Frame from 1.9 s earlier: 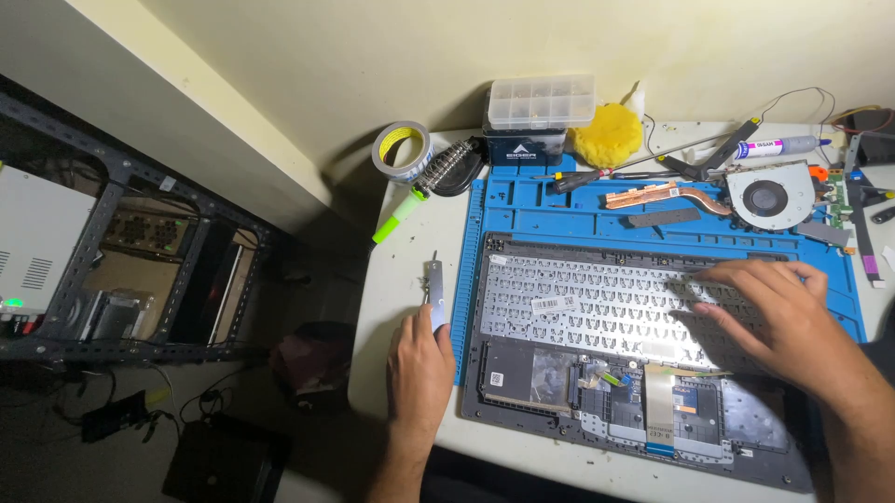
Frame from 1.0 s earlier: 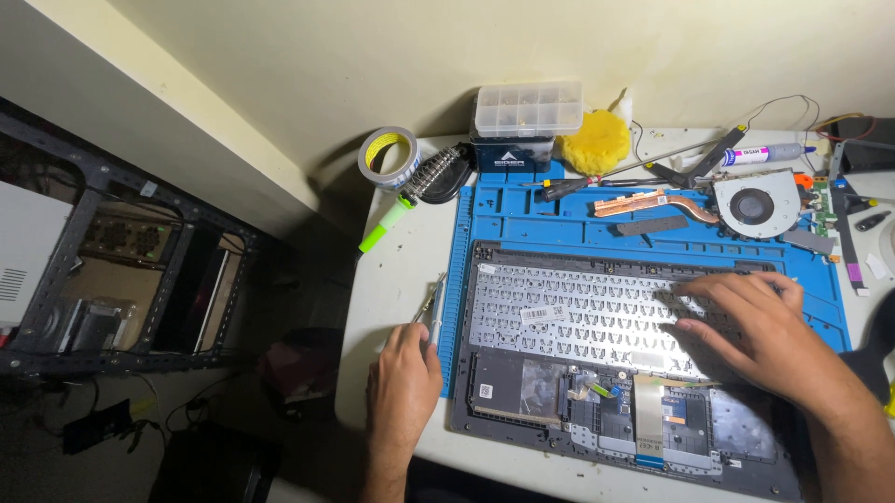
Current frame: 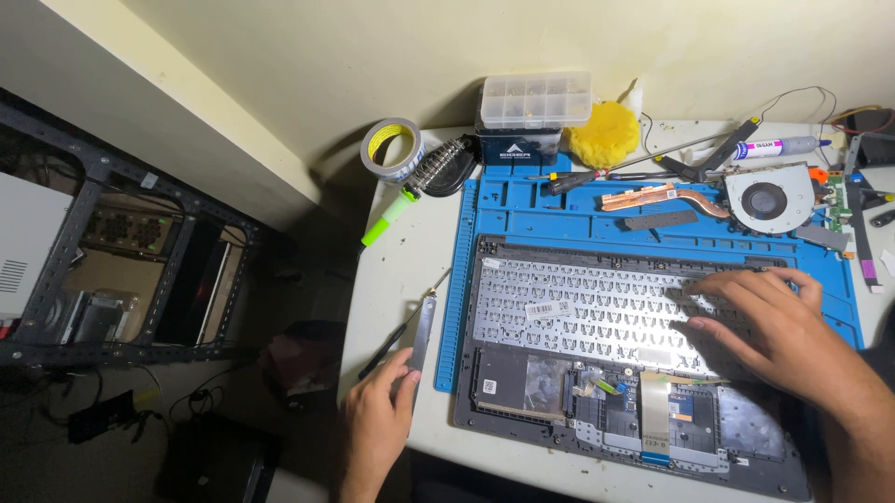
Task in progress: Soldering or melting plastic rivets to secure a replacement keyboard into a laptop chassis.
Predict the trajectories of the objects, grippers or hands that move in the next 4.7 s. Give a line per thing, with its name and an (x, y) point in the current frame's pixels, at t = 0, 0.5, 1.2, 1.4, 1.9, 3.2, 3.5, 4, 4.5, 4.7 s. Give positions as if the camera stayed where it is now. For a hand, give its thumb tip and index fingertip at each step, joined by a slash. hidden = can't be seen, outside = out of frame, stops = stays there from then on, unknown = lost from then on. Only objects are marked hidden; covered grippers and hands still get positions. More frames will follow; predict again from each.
green soldering iron: (407, 200) (407, 200) (407, 200) (407, 200) (407, 200) (407, 200) (408, 195) (390, 202) (359, 216) (352, 217)
long flat metal strip: (418, 352) (422, 379) (425, 388) stops
thin dark-handled precision screwdriver: (406, 324) (406, 324) (411, 316) (407, 313) (417, 308) (438, 302) stops
left hand: (414, 375)/(411, 351) (422, 393)/(418, 365) (392, 348)/(384, 330) (388, 349)/(386, 337) (404, 347)/(401, 336) (376, 234)/(390, 229) (376, 223)/(388, 220) (376, 210)/(375, 213) (342, 219)/(331, 232) (339, 222)/(324, 233)
right hand: (702, 328)/(695, 306) (697, 332)/(690, 307) (701, 328)/(696, 300) (701, 327)/(696, 301) (690, 331)/(687, 305) (683, 332)/(675, 311) stops

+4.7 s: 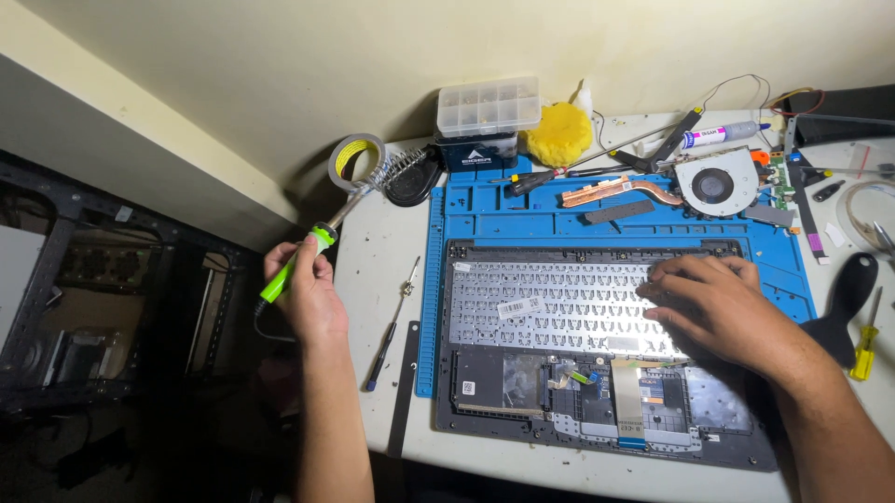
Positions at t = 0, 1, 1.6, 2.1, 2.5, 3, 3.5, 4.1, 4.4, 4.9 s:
green soldering iron: (322, 236) (248, 256) (292, 251) (311, 235) (333, 199) (372, 159) (378, 143) (376, 154) (376, 150) (382, 147)
left hand: (310, 242)/(295, 254) (232, 274)/(232, 269) (280, 263)/(270, 269) (306, 253)/(290, 245) (315, 196)/(311, 193) (368, 141)/(359, 142) (385, 131)/(374, 135) (372, 111)/(357, 128) (373, 120)/(358, 133) (385, 124)/(371, 130)
right hand: (651, 321)/(645, 300) (367, 382)/(368, 376) (367, 386)/(382, 370) (462, 374)/(468, 360) (606, 372)/(606, 361) (660, 383)/(664, 381) (662, 382)/(667, 380) (679, 390)/(686, 388) (678, 392)/(688, 390) (671, 396)/(677, 398)

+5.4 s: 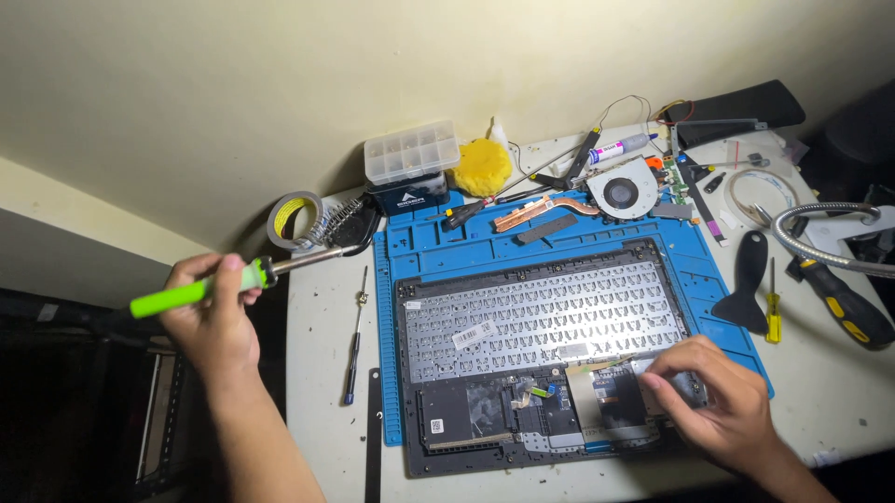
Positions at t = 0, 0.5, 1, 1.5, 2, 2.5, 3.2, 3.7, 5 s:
green soldering iron: (256, 274) (255, 315) (267, 323) (267, 321) (263, 322) (270, 323) (280, 318) (288, 317) (295, 316)
short gray metal blade: (545, 229) (545, 229) (529, 231) (560, 337) (720, 358) (879, 304) hidden hidden hidden
large black and yellow screwdriver: (842, 303) (842, 303) (842, 303) (842, 303) (842, 303) (837, 293) (718, 323) (789, 344) (706, 350)
left hand: (231, 259)/(225, 263) (224, 314)/(234, 315) (242, 311)/(246, 327) (244, 315)/(250, 328) (234, 321)/(247, 334) (242, 318)/(257, 339) (254, 313)/(262, 326) (264, 311)/(269, 321) (271, 308)/(275, 316)
right hand: (646, 377)/(653, 378) (569, 247)/(561, 231) (540, 239)/(534, 222) (580, 350)/(556, 337) (731, 366)/(728, 371) (828, 322)/(883, 300) (727, 366)/(761, 361) (812, 378)/(819, 364) (771, 330)/(741, 308)

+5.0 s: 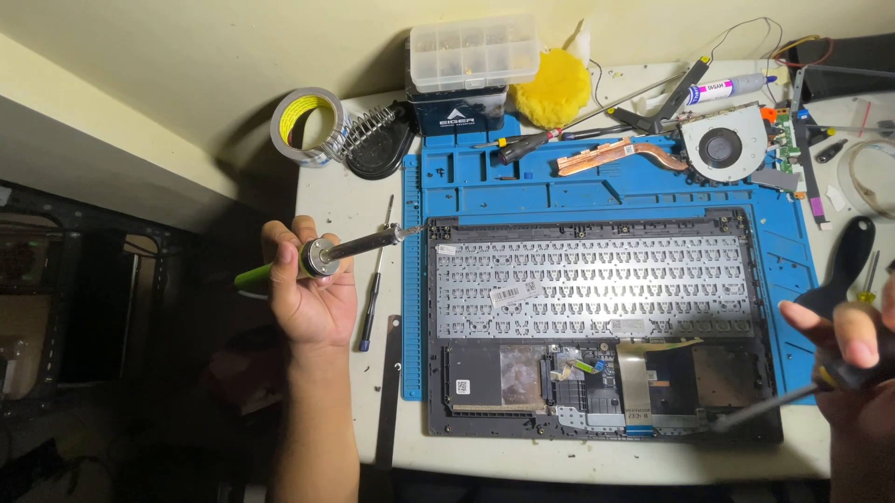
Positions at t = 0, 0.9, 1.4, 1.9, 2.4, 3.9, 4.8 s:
green soldering iron: (317, 258) (333, 254) (322, 248) (346, 254) (360, 257) (368, 256) (386, 259)
large black and yellow screwdriver: (846, 374) (711, 210) (662, 207) (644, 216) (646, 223) (648, 231) (648, 233)
left hand: (289, 246)/(292, 257) (313, 244)/(306, 247) (299, 240)/(295, 252) (325, 244)/(309, 251) (344, 246)/(323, 254) (352, 245)/(332, 254) (373, 245)/(353, 260)
right hand: (884, 346)/(852, 315) (725, 234)/(711, 238) (740, 177)/(693, 215) (663, 199)/(664, 232) (655, 205)/(656, 236) (657, 214)/(655, 245) (639, 210)/(638, 244)

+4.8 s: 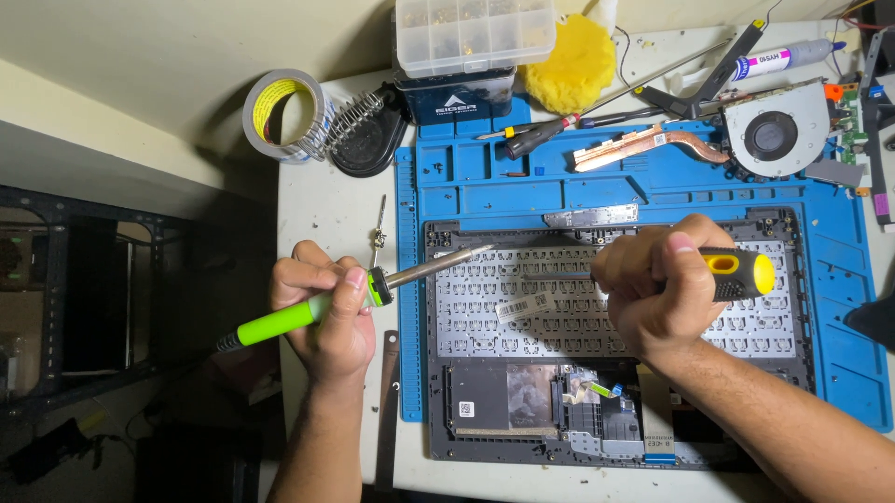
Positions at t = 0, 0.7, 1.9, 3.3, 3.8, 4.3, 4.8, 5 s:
green soldering iron: (372, 288) (421, 295) (444, 300) (437, 292) (429, 289) (389, 285) (375, 295) (374, 296)
large black and yellow screwdriver: (692, 274) (693, 260) (705, 256) (702, 254) (702, 252) (716, 256) (698, 173) (663, 210)
left hand: (355, 274)/(333, 291) (411, 273)/(392, 298) (430, 281)/(415, 310) (423, 271)/(405, 294) (415, 270)/(393, 292) (376, 267)/(345, 289) (351, 279)/(327, 298) (351, 279)/(326, 300)
right hand: (678, 234)/(673, 273) (668, 230)/(664, 268) (674, 226)/(672, 260) (672, 226)/(669, 261) (670, 226)/(667, 259) (685, 228)/(683, 269) (711, 181)/(673, 144) (661, 224)/(627, 183)

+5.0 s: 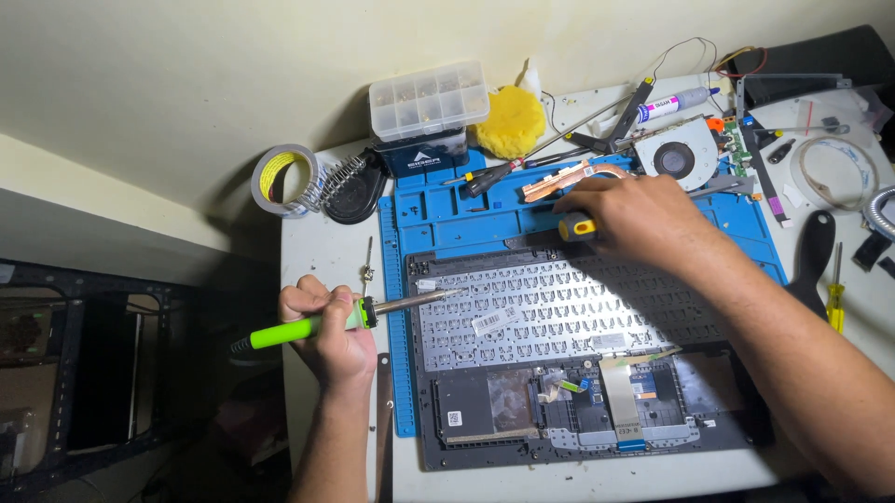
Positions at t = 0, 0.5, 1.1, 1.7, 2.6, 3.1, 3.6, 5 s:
green soldering iron: (361, 313) (361, 311) (414, 317) (425, 318) (421, 316) (425, 318) stops
short gray metal blade: (538, 239) (538, 219) (553, 287) (557, 298) (561, 299) (559, 303) stops
large black and yellow screwdriver: (594, 224) (595, 215) (629, 278) (637, 287) (645, 288) (641, 291) (640, 290) (635, 296)
left hand: (341, 300)/(321, 318) (345, 297)/(319, 318) (398, 305)/(380, 319) (408, 304)/(389, 320) stops
right hand: (595, 235)/(563, 206) (595, 236)/(566, 208) (591, 290)/(581, 284) (598, 298)/(586, 292) (603, 301)/(589, 292) (602, 300)/(589, 294) (607, 300)/(588, 295) (607, 312)/(589, 298)

